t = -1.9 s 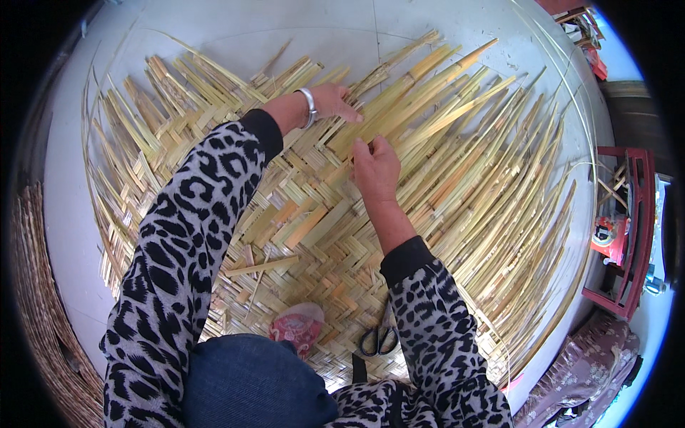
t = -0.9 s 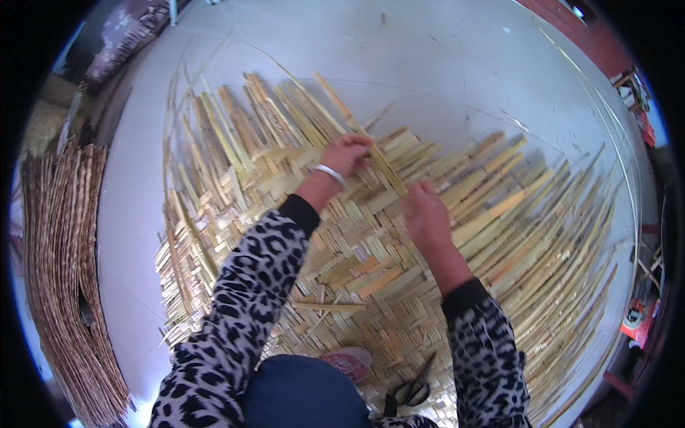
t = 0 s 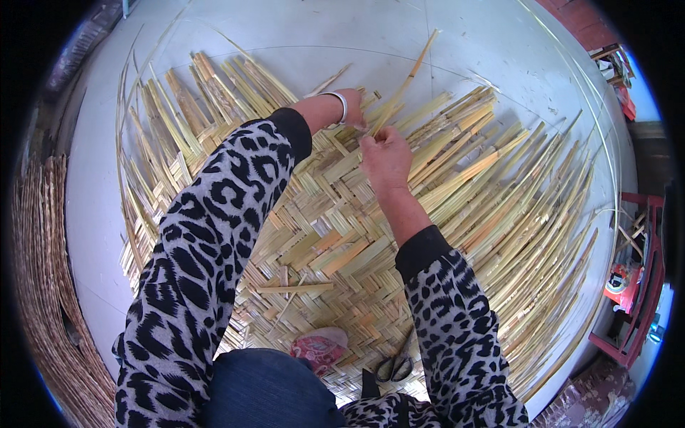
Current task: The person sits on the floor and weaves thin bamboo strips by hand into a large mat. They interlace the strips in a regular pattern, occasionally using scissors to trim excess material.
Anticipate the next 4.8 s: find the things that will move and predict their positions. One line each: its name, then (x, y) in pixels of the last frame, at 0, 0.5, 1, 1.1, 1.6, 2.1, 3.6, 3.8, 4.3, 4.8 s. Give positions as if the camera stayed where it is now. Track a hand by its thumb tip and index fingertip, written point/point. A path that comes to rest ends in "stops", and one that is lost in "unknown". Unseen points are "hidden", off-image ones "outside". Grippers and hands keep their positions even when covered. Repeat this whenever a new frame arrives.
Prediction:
yellow-tan bamboo strip: (405, 86) (339, 77) (299, 99) stops
long pale green bamboo strip: (257, 66) (257, 66) (257, 66) (257, 66) (243, 56) (226, 44) (464, 84) (471, 111) (480, 173) (478, 193)
left hand: (362, 126)/(354, 110) (358, 115)/(357, 115) (318, 110)/(319, 103) (311, 108)/(313, 98) (273, 84)/(267, 83) (251, 55)/(255, 56) (239, 62)/(239, 60) (253, 91)/(246, 91) (275, 111)/(275, 112) (276, 114)/(277, 113)
right hand: (367, 138)/(372, 143) (357, 144)/(357, 140) (364, 172)/(357, 156) (373, 184)/(367, 164) (369, 223)/(363, 199) (369, 223)/(363, 198) (382, 141)/(385, 146) (377, 169)/(380, 175) (379, 176)/(381, 177) (381, 180)/(382, 179)

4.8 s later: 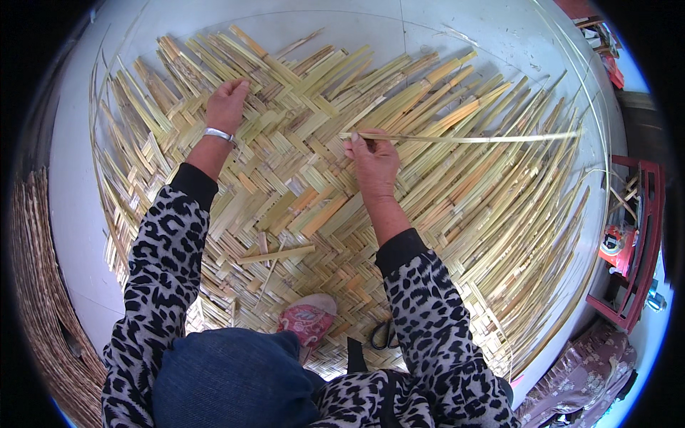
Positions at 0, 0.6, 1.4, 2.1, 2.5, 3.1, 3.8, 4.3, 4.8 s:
black-handled scissors: (385, 333) (385, 333) (385, 333) (385, 333) (385, 333) (385, 333) (392, 338) (418, 315) (488, 378)
long pale green bamboo strip: (460, 139) (463, 142) (488, 163) (490, 141) (448, 71) (406, 74) (466, 279) (479, 296) (498, 326)
left hand: (244, 81)/(246, 81) (314, 138)/(321, 130) (358, 109)/(357, 93) (361, 114)/(345, 101) (360, 111)/(343, 102) (350, 112)/(351, 94) (334, 109)/(336, 81) (343, 118)/(344, 98) (451, 185)/(457, 175)
right hand: (356, 133)/(357, 133) (354, 133)/(354, 134) (348, 148)/(347, 144) (352, 138)/(349, 136) (353, 128)/(348, 127) (349, 125)/(348, 127) (387, 301)/(393, 293) (406, 322)/(414, 312) (479, 381)/(490, 372)

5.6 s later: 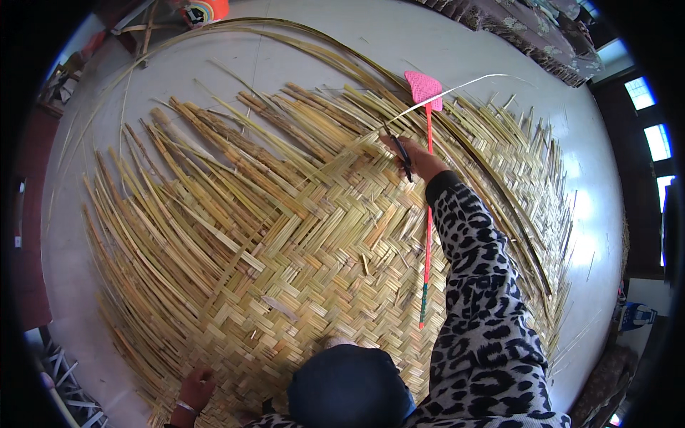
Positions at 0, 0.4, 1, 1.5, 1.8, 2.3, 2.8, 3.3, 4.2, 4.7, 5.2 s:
black-handled scissors: (400, 152) (409, 149) (415, 148) (359, 293) (362, 302) stops
long pale green bamboo strip: (294, 196) (292, 192) (271, 204) (283, 194) (282, 191) (204, 283) (145, 263) (133, 271) (185, 300) (177, 261) (285, 140)
left hand: (213, 382)/(209, 373) (212, 378)/(207, 369) (220, 359)/(214, 349) (227, 284)/(221, 278) (227, 284)/(220, 286) (197, 273)/(198, 280) (181, 271)/(181, 277) (170, 275)/(176, 276) (174, 276)/(181, 269) (174, 284)/(186, 273) (176, 274)/(198, 271)
right hand: (382, 136)/(391, 150) (392, 130)/(402, 149) (401, 146)/(409, 151) (374, 295)/(370, 279) (318, 266)/(310, 249) (226, 243)/(236, 235) (213, 242)/(226, 231) (197, 241)/(200, 236) (161, 256)/(170, 254) (164, 238)/(165, 238) (241, 230)/(246, 228)

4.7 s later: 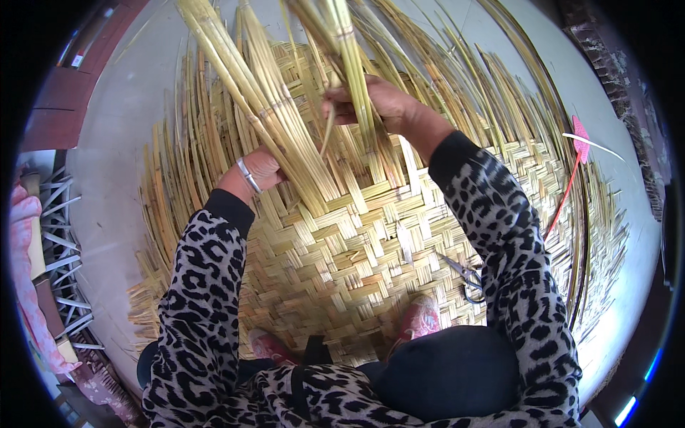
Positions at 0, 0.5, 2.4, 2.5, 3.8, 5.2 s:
long pale green bamboo strip: (329, 126) (506, 100) (372, 73) (372, 73) (516, 140) (458, 79)
left hand: (304, 148)/(318, 146) (296, 142)/(321, 154) (408, 146)/(398, 155) (408, 146)/(398, 155) (463, 154)/(459, 142) (472, 135)/(460, 142)
right hand: (335, 92)/(328, 94) (405, 142)/(409, 144) (415, 86)/(417, 84) (414, 84)/(415, 82) (506, 138)/(502, 131) (489, 123)/(480, 113)

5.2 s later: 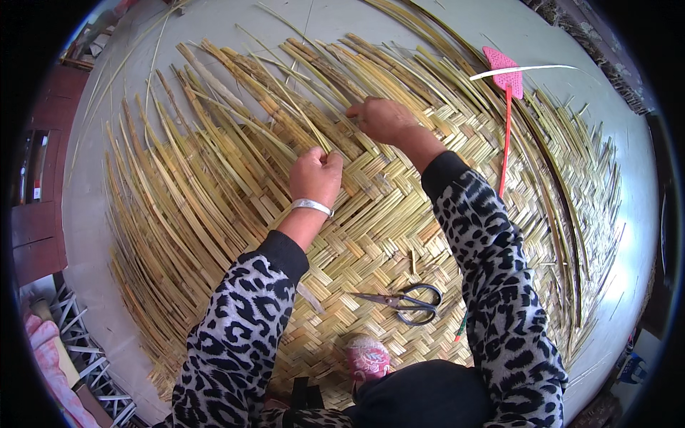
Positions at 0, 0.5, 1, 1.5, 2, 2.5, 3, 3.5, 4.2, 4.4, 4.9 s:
long pale green bamboo strip: (291, 102) (285, 95) (281, 106) (383, 93) (412, 106) (365, 79) (342, 76) (332, 81) (396, 93) (395, 90) (380, 83)
left hand: (336, 153)/(328, 166) (335, 154)/(326, 170) (330, 148)/(325, 164) (339, 156)/(335, 153) (374, 141)/(365, 122) (380, 122)/(370, 128) (373, 120)/(366, 130) (369, 117)/(365, 129) (381, 125)/(377, 125) (379, 126)/(373, 125) (376, 123)/(370, 124)
right hand: (363, 121)/(351, 114) (336, 119)/(335, 112) (323, 123)/(332, 122) (365, 114)/(361, 110) (416, 106)/(408, 99) (384, 82)/(383, 85) (371, 94)/(373, 81) (376, 96)/(381, 92) (418, 76)/(413, 68) (415, 81)/(419, 73) (397, 84)/(402, 69)

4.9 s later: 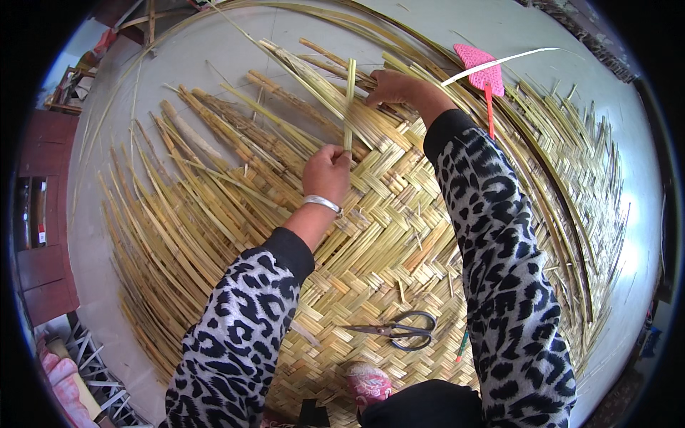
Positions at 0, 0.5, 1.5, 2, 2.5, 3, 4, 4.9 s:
long pale green bamboo strip: (350, 105) (347, 101) (341, 101) (353, 103) (382, 131) (381, 153) stops
left hand: (348, 152)/(343, 153) (347, 152)/(344, 155) (345, 152)/(344, 156) (346, 151)/(346, 155) (361, 160)/(356, 161) (364, 176)/(357, 158) (294, 302)/(287, 283) (283, 321)/(270, 312)
right hand: (366, 104)/(372, 86) (373, 88)/(379, 87) (374, 79)/(377, 82) (388, 75)/(384, 80) (384, 97)/(384, 86) (398, 112)/(399, 92) (401, 126)/(407, 88) (394, 123)/(407, 88)

